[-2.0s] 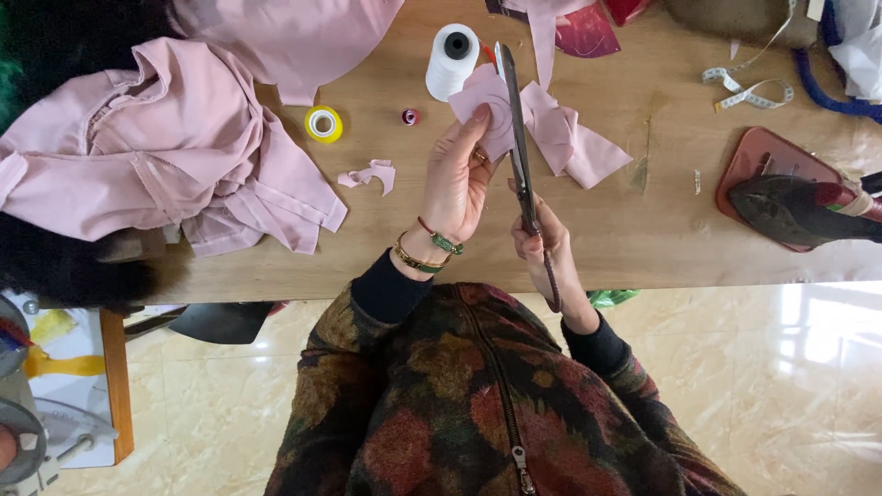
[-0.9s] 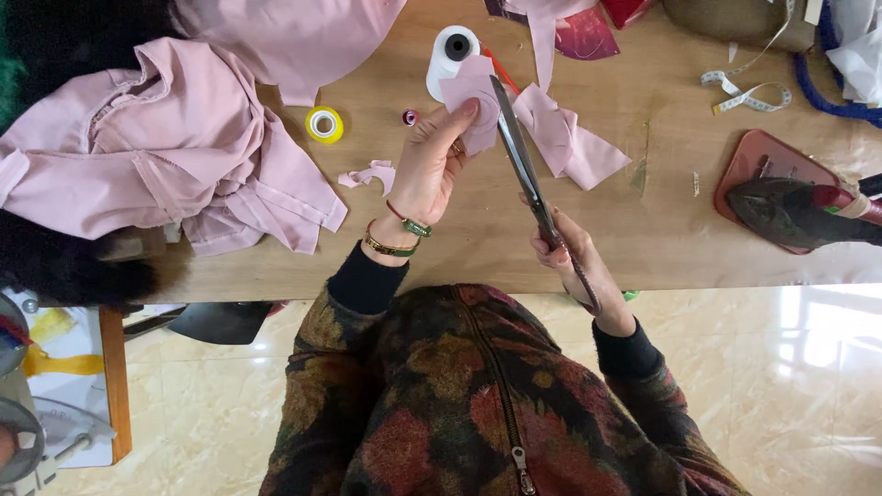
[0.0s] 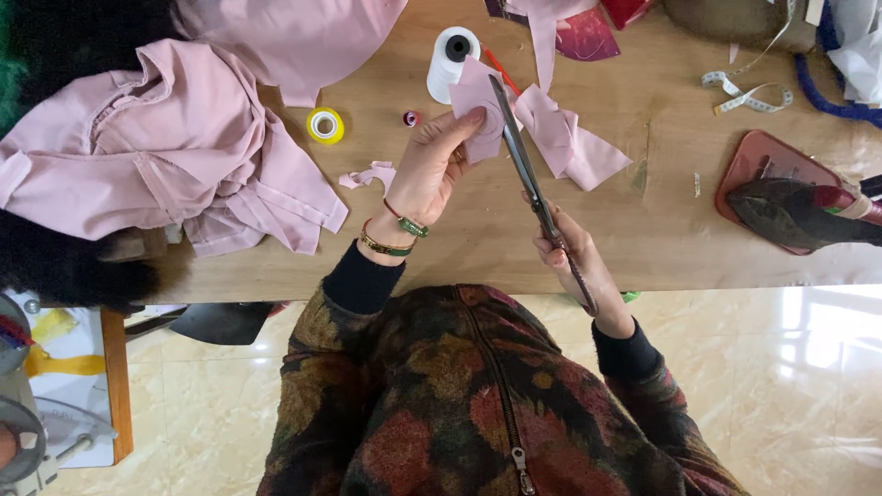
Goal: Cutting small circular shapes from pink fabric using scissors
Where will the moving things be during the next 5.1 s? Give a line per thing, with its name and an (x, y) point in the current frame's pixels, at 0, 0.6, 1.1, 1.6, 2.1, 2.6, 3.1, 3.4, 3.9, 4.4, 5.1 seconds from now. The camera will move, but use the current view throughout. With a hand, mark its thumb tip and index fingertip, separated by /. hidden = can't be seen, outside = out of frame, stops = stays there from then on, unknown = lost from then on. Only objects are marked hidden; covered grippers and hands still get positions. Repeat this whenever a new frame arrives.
large metal tailor scissors: (537, 201) (540, 202) (547, 205) (550, 210) (553, 214) (559, 218) (560, 223) (562, 226) (567, 232) (565, 235) (573, 227)
small pink fabric piece with circle: (478, 109) (481, 110) (482, 113) (479, 121) (474, 131) (471, 134) (465, 140) (463, 146) (465, 151) (462, 156) (458, 147)
left hand: (480, 110)/(490, 108) (479, 117)/(488, 114) (478, 120)/(485, 119) (477, 127)/(482, 129) (472, 133)/(476, 138) (475, 136)/(480, 139) (479, 140)/(485, 142) (476, 148)/(481, 150) (473, 158)/(480, 161) (463, 157)/(468, 164) (465, 152)/(459, 162)
right hand: (552, 251)/(525, 195) (549, 244)/(529, 202) (556, 248)/(540, 204) (562, 257)/(546, 207) (564, 258)/(547, 219) (567, 262)/(554, 225) (569, 263)/(556, 219) (570, 264)/(557, 221) (579, 276)/(564, 225) (580, 279)/(559, 231) (583, 264)/(568, 230)

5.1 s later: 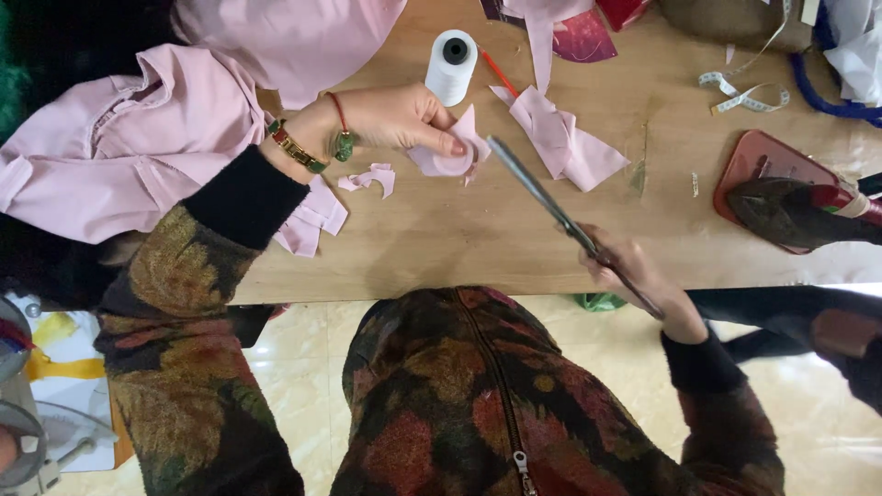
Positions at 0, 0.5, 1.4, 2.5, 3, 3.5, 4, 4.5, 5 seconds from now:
large metal tailor scissors: (571, 227) (519, 210) (511, 218) (511, 218) (511, 218) (508, 211) (528, 219) (490, 206) (493, 203)
small pink fabric piece with circle: (455, 149) (465, 117) (495, 157) (514, 118) (504, 119) (460, 100) (427, 62) (450, 57) (451, 63)
left hand: (462, 154)/(456, 164) (478, 117)/(486, 120) (492, 178)/(503, 149) (512, 128)/(508, 111) (495, 123)/(495, 127) (461, 98)/(458, 108) (424, 68)/(415, 96) (447, 68)/(431, 96) (447, 78)/(425, 117)
right hand: (581, 264)/(566, 231) (527, 242)/(532, 206) (469, 176)/(481, 154) (520, 114)/(525, 123) (526, 126)/(530, 115) (528, 263)/(532, 215) (518, 252)/(518, 235) (504, 239)/(468, 211) (503, 238)/(471, 199)

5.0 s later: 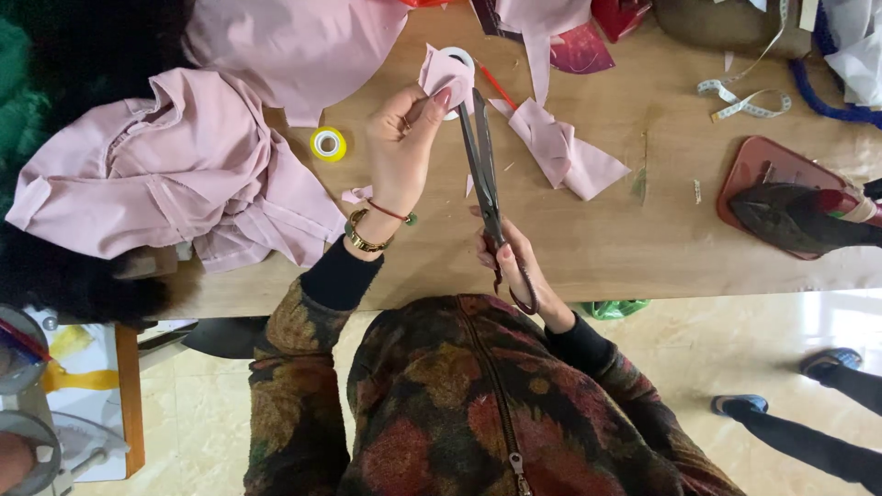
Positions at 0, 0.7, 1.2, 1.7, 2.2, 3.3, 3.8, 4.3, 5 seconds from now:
large metal tailor scissors: (492, 214) (505, 217) (508, 214) (513, 208) (513, 207) (513, 204) (514, 206) (517, 208) (520, 210)
small pink fabric piece with circle: (448, 80) (460, 122) (469, 126) (482, 134) (487, 135) (487, 135) (484, 136) stops
left hand: (444, 94)/(424, 132) (457, 132)/(459, 127) (462, 140)/(463, 133) (471, 149)/(473, 141) (484, 149)/(487, 141) (487, 149)/(489, 141) (478, 153)/(478, 144) (479, 156)/(479, 147) (474, 154)/(476, 154)
right hand: (502, 248)/(471, 210) (519, 260)/(486, 215) (520, 262)/(489, 215) (525, 257)/(492, 208) (525, 252)/(495, 205) (527, 247)/(494, 203) (530, 251)/(495, 207) (533, 255)/(498, 212) (538, 258)/(504, 214)

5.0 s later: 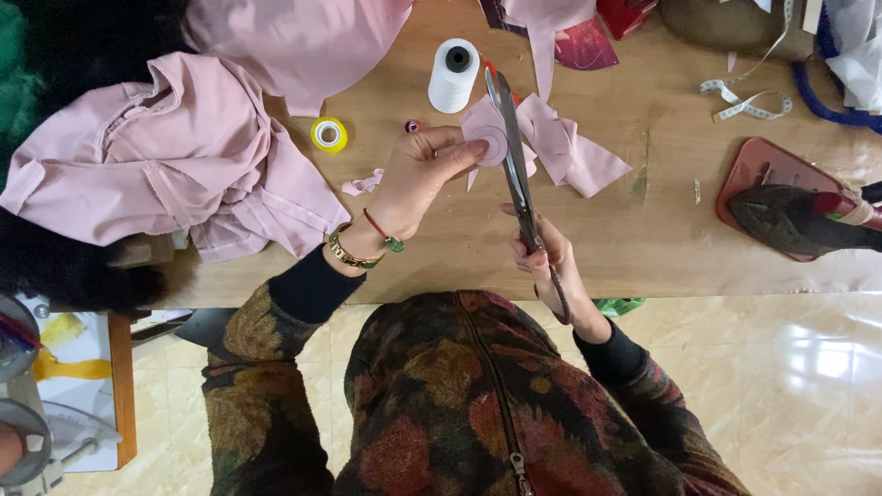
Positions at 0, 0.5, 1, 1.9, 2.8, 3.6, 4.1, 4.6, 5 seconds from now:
large metal tailor scissors: (524, 205) (525, 206) (528, 208) (532, 209) (536, 215) stops
small pink fabric piece with circle: (485, 136) (484, 139) (482, 141) (481, 145) (476, 150) (480, 148) (477, 151) stops
right hand: (540, 253)/(506, 209) (541, 255)/(511, 210) (546, 256)/(518, 212) (547, 257)/(522, 213) (551, 266)/(527, 221) (554, 263)/(531, 227) (550, 264)/(524, 214) (558, 259)/(526, 223) (562, 261)/(524, 224)

